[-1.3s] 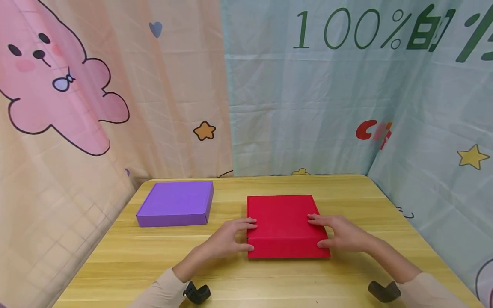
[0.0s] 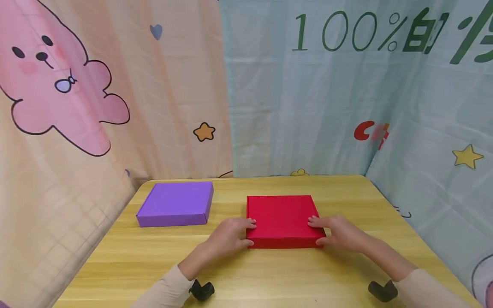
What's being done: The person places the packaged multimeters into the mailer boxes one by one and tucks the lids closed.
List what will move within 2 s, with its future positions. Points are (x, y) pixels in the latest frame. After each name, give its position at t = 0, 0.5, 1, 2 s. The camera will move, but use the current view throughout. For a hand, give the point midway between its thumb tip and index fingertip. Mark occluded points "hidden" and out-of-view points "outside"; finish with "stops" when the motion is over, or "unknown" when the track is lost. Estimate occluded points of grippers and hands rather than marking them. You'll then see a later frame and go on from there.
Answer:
red mailer box: (284, 222) (284, 221) (284, 218) (291, 206)
left hand: (254, 237) (248, 228) (250, 225) (259, 214)
right hand: (310, 235) (316, 227) (316, 226) (322, 214)

